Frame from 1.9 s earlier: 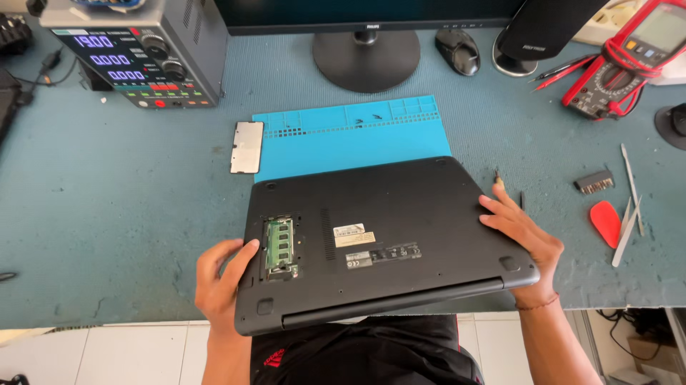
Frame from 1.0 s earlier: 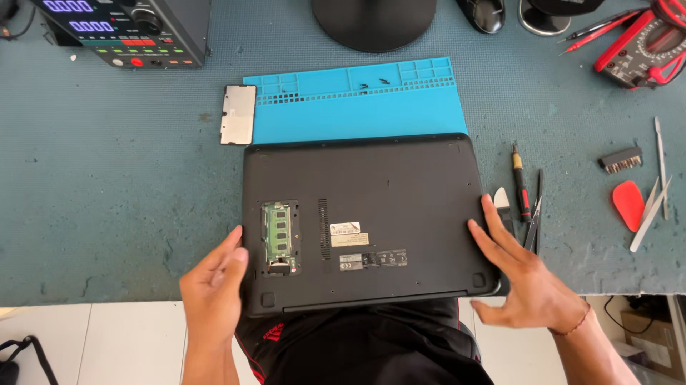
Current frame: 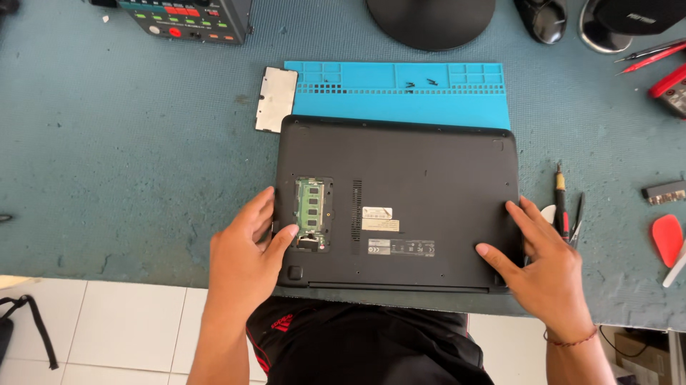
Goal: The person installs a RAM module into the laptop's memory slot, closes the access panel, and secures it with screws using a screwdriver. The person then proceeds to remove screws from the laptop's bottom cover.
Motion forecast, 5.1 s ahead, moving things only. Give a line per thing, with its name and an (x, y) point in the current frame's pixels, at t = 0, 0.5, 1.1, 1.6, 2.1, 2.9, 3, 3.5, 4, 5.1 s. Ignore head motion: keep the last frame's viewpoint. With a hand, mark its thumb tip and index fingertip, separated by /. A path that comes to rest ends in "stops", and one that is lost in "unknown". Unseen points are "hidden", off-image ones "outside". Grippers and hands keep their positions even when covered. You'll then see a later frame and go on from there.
left hand: (292, 229)/(271, 190) (296, 249)/(298, 233) (297, 249)/(301, 242) (297, 262)/(303, 242) (293, 262)/(302, 246) (296, 262)/(303, 249) (299, 257)/(294, 239) (288, 260)/(300, 245) (286, 259)/(301, 243) (282, 246)/(286, 227)
right hand: (485, 249)/(511, 208) (424, 226)/(432, 205) (322, 246)/(317, 238) (317, 256)/(315, 245) (317, 254)/(313, 245) (310, 254)/(310, 242) (309, 255)/(309, 241) (309, 252)/(311, 241) (319, 254)/(315, 243) (311, 243)/(314, 245)

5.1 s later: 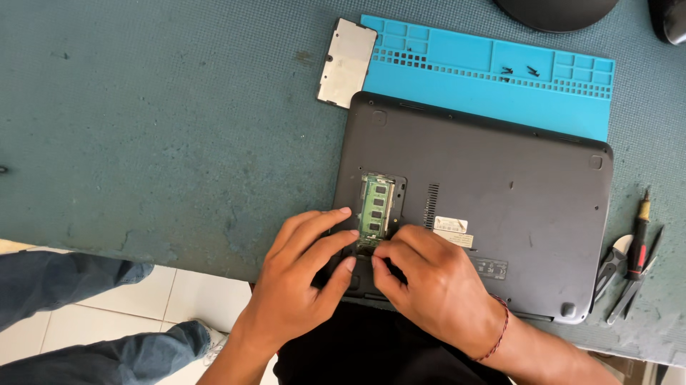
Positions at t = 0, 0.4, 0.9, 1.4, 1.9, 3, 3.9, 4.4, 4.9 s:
left hand: (351, 257)/(355, 234) (357, 259)/(356, 248) (360, 254)/(357, 251) (359, 252)/(360, 250) (360, 252)/(359, 247) (352, 250)/(357, 181) (352, 251)/(358, 180) (355, 253)/(346, 164) (355, 253)/(347, 163)
right hand: (378, 253)/(381, 256) (368, 259)/(375, 269) (366, 262)/(372, 269) (369, 263)/(373, 270) (388, 253)/(382, 249) (380, 251)/(397, 263) (376, 247)/(388, 253) (379, 244)/(391, 254) (380, 243)/(394, 257)

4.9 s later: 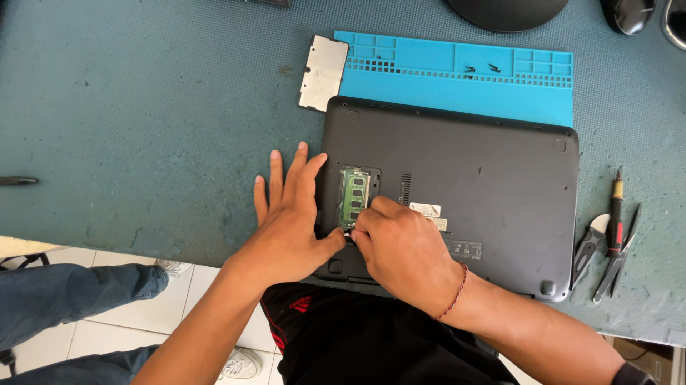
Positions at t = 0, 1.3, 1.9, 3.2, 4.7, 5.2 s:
right hand: (360, 230)/(374, 242) (357, 232)/(367, 239) (363, 243)/(364, 246) (361, 248)/(355, 239) (351, 242)/(339, 237) (342, 235)/(337, 228)

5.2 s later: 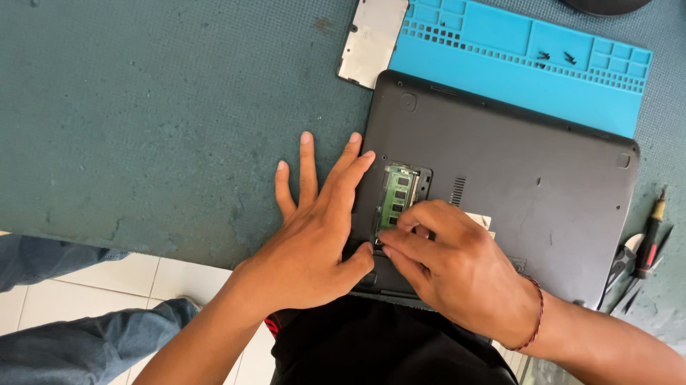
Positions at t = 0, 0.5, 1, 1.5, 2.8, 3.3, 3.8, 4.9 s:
black access panel with silver backing: (372, 41) (372, 41) (372, 41) (372, 41) (372, 41) (372, 41) (372, 41) (367, 21)
left hand: (363, 245)/(370, 154) (362, 247)/(371, 160) (363, 246)/(372, 160) (375, 244)/(364, 150) (382, 247)/(376, 153) (380, 231)/(368, 150) (387, 236)/(375, 150) (417, 241)/(356, 142)
right hand: (388, 246)/(384, 238) (397, 240)/(388, 247) (391, 239)/(395, 245) (382, 238)/(422, 230) (433, 252)/(444, 222) (580, 288)/(615, 260) (577, 275)/(609, 254) (338, 32)/outside

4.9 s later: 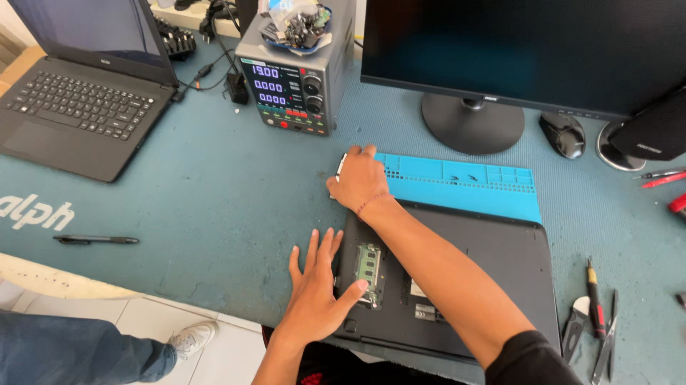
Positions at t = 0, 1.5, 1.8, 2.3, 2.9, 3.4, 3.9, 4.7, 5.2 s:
black access panel with silver backing: (345, 173) (441, 263) (419, 321) (415, 304) (387, 278) (375, 275) stops
left hand: (364, 279)/(333, 229) (362, 280)/(353, 249) (396, 307)/(396, 290) (394, 311)/(387, 268) (393, 318)/(368, 293) (365, 312)/(354, 289) (349, 303)/(350, 304) (355, 310)/(356, 284) (356, 310)/(358, 280)
right hand: (331, 179)/(355, 161) (439, 277)/(464, 252) (416, 350)/(448, 346) (430, 324)/(441, 293) (396, 261)/(394, 247) (386, 260)/(386, 244) stops

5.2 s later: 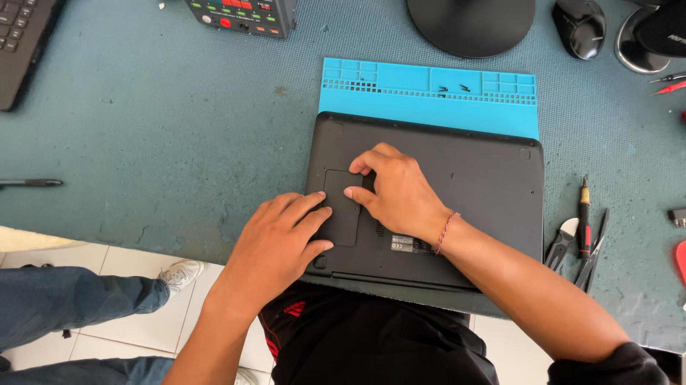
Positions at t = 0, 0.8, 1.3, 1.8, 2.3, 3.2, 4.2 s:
black access panel with silver backing: (342, 207) (378, 185) (413, 179) (405, 187) (388, 186) (335, 198) (344, 206)
left hand: (324, 246)/(326, 214) (329, 255)/(326, 209) (328, 255)/(329, 202) (330, 251)/(337, 222) (343, 239)/(331, 174) (348, 255)/(338, 165) (346, 252)/(357, 168)
right hand: (356, 190)/(357, 171) (403, 155)/(395, 148) (435, 144)/(425, 142) (426, 153)/(417, 151) (412, 156)/(401, 150) (359, 178)/(358, 165) (362, 196)/(360, 172)

